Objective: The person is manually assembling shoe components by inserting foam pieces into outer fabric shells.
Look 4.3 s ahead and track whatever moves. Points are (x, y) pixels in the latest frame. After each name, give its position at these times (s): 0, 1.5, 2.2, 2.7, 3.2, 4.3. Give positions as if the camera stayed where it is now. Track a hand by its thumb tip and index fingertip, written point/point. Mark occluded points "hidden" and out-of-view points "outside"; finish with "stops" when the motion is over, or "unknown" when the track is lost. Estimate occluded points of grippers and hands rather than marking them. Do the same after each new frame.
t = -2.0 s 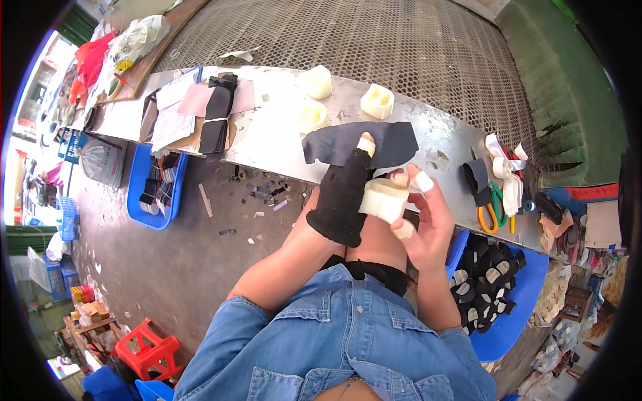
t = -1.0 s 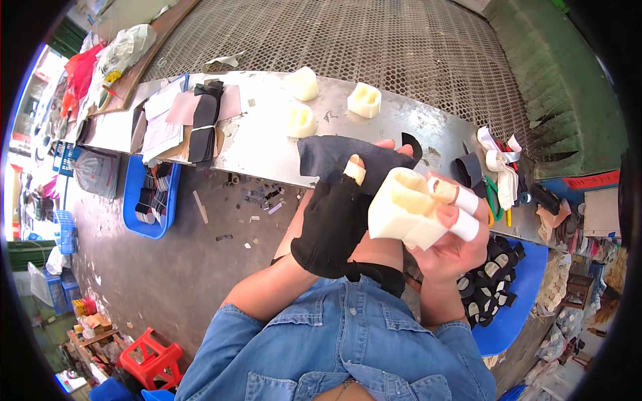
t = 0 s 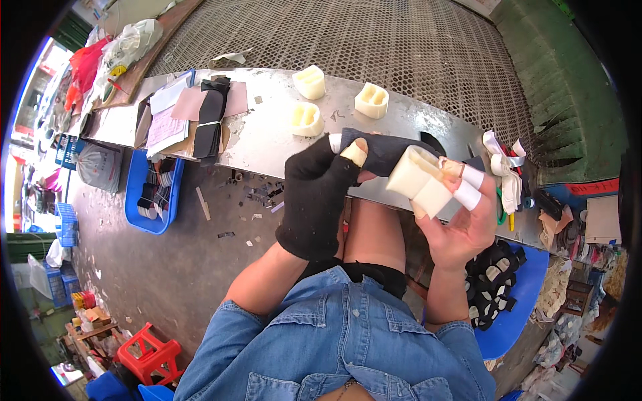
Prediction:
cream plastic heel block: (421, 180) (416, 173) (389, 150) (379, 147) (385, 151) (369, 172)
black fabric strip: (389, 153) (397, 154) (370, 129) (359, 125) (367, 129) (389, 157)
left hand: (360, 144)/(371, 136) (402, 213)/(417, 177) (392, 197)/(368, 124) (389, 189)/(360, 128) (393, 195)/(366, 133) (353, 186)/(368, 152)
right hand: (415, 203)/(449, 176) (407, 186)/(432, 163) (400, 187)/(406, 171) (398, 185)/(403, 176) (397, 180)/(406, 179) (426, 171)/(402, 156)

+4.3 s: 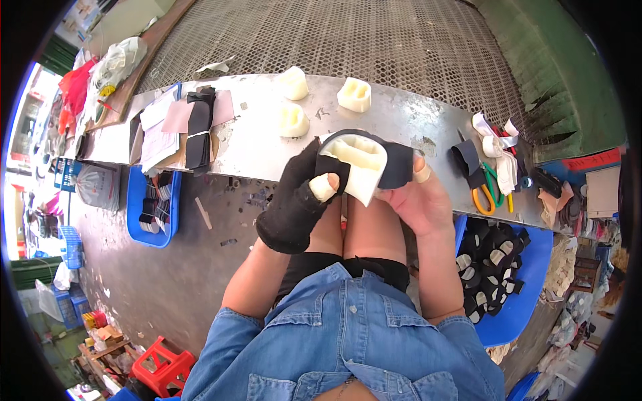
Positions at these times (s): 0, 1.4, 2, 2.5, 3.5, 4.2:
cream plastic heel block: (355, 165) (392, 144) (380, 155) (366, 150) (372, 146) (391, 153)
black fabric strip: (373, 148) (390, 136) (383, 151) (370, 146) (368, 156) (389, 153)
left hand: (337, 180)/(352, 146) (392, 187)/(379, 117) (368, 184)/(381, 125) (374, 185)/(374, 129) (369, 175)/(352, 114) (389, 179)/(372, 118)
right hand: (413, 160)/(388, 147) (393, 178)/(408, 144) (407, 174)/(410, 161) (389, 178)/(399, 167) (383, 173)/(395, 139) (390, 169)/(396, 124)

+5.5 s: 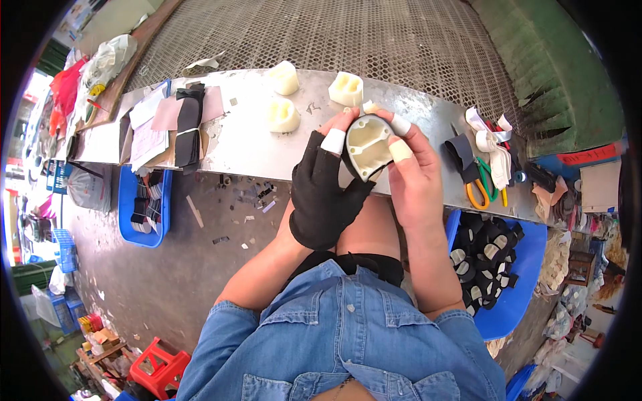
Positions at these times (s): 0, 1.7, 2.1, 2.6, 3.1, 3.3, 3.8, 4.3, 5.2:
cream plastic heel block: (370, 146) (367, 141) (372, 144) (364, 166) (365, 182) (366, 190) (359, 178) (355, 166) (347, 155)
black fabric strip: (367, 146) (365, 142) (365, 148) (356, 172) (360, 185) (362, 192) (355, 180) (350, 169) (343, 156)
left hand: (372, 167)/(348, 110) (371, 167)/(345, 106) (370, 163)/(346, 103) (331, 143)/(370, 150) (335, 142)/(368, 151) (340, 151)/(368, 165) (336, 142)/(360, 147) (327, 139)/(364, 144) (309, 135)/(346, 129)
right hand: (399, 137)/(378, 112) (382, 151)/(380, 116) (378, 145)/(378, 111) (370, 212)/(364, 118) (361, 224)/(356, 143) (382, 157)/(355, 140) (375, 159)/(355, 140) (371, 164)/(360, 136) (358, 160)/(352, 123)

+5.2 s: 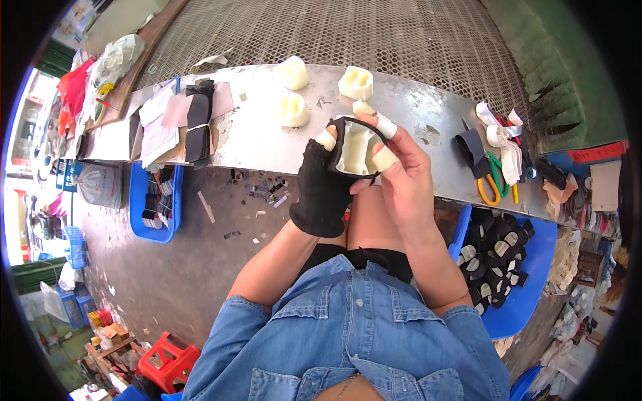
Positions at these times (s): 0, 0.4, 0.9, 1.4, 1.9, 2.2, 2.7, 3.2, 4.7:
cream plastic heel block: (357, 148) (362, 153) (366, 148) (389, 118) (389, 124) (381, 135) (374, 145) (381, 176) (386, 147)
black fabric strip: (353, 149) (356, 153) (367, 149) (382, 118) (387, 125) (379, 137) (369, 145) (375, 175) (382, 149)
left hand: (319, 129)/(356, 123) (334, 134)/(364, 129) (351, 127)/(361, 110) (379, 149)/(364, 97) (371, 146)/(366, 96) (363, 141)/(360, 105) (375, 174)/(360, 113) (369, 208)/(386, 146) (389, 167)/(374, 117)
right hand: (368, 154)/(362, 117) (375, 154)/(363, 118) (375, 153)/(372, 111) (386, 150)/(396, 112) (401, 139)/(397, 109) (397, 136)/(391, 112) (385, 155)/(380, 126) (388, 155)/(373, 151) (404, 143)/(394, 107)

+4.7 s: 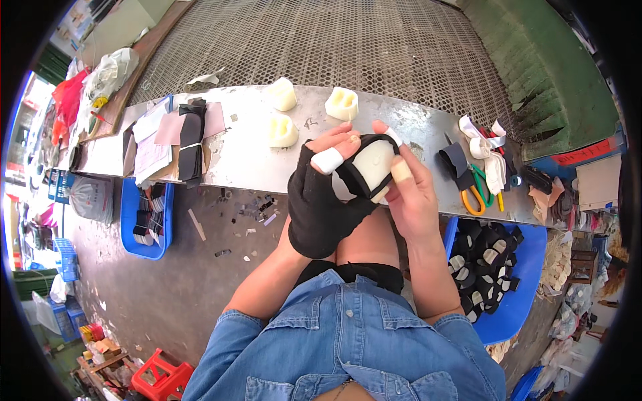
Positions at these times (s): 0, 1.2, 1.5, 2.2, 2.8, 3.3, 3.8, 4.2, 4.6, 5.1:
cream plastic heel block: (369, 165) (373, 199) (461, 227) hidden hidden hidden hidden hidden hidden hidden
black fabric strip: (365, 167) (372, 201) (458, 230) hidden hidden hidden hidden hidden hidden hidden
black fabric strip: (455, 164) (455, 164) (455, 164) (449, 160) (354, 157) (272, 153) (309, 134) (327, 145) (339, 163) (323, 152)
cream plastic heel block: (341, 103) (341, 103) (341, 103) (341, 103) (341, 103) (341, 103) (359, 186) (348, 196) (412, 166) (385, 197)
left hand: (373, 184)/(356, 139) (371, 187)/(370, 170) (389, 209)/(387, 191) (347, 214)/(352, 206) (315, 148)/(334, 144) (270, 156)/(280, 171) (301, 123)/(323, 113) (316, 130)/(346, 122) (337, 149)/(363, 145) (324, 148)/(343, 137)
right hand: (386, 161)/(377, 127) (385, 191)/(378, 173) (462, 229)/(473, 212) (447, 144)/(457, 126) (380, 182)/(385, 145) (355, 132)/(363, 102) (361, 206)/(369, 153) (353, 216)/(374, 168) (429, 180)/(415, 142) (386, 214)/(410, 185)

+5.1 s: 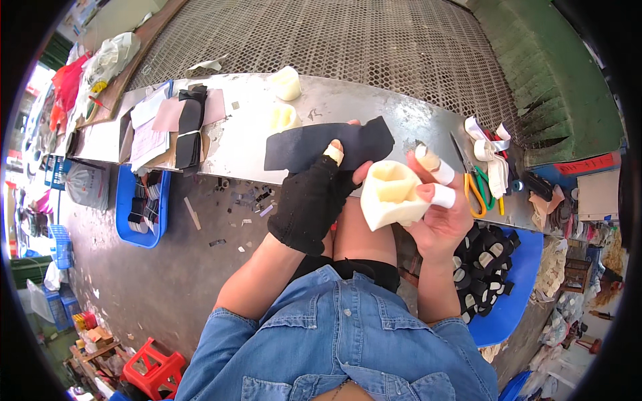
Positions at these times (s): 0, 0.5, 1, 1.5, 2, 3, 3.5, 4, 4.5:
black fabric strip: (329, 145) (330, 153) (332, 161) (313, 192) (189, 317) (162, 316) (196, 254) (286, 185) (304, 182)
cream plastic heel block: (393, 195) (398, 204) (386, 194) (376, 200) (237, 235) (191, 291) (251, 228) (340, 195) (341, 187)
left hand: (332, 141)/(351, 131) (349, 150)/(367, 132) (346, 161)/(382, 147) (342, 193)/(369, 167) (245, 313)/(213, 271) (182, 310)/(188, 283) (232, 242)/(232, 219) (262, 184)/(272, 172) (291, 201)/(290, 170)
right hand: (393, 213)/(420, 185) (400, 227)/(434, 188) (383, 222)/(413, 196) (374, 221)/(414, 202) (254, 250)/(241, 217) (202, 307)/(182, 280) (261, 246)/(256, 206) (344, 216)/(359, 198) (349, 215)/(349, 194)

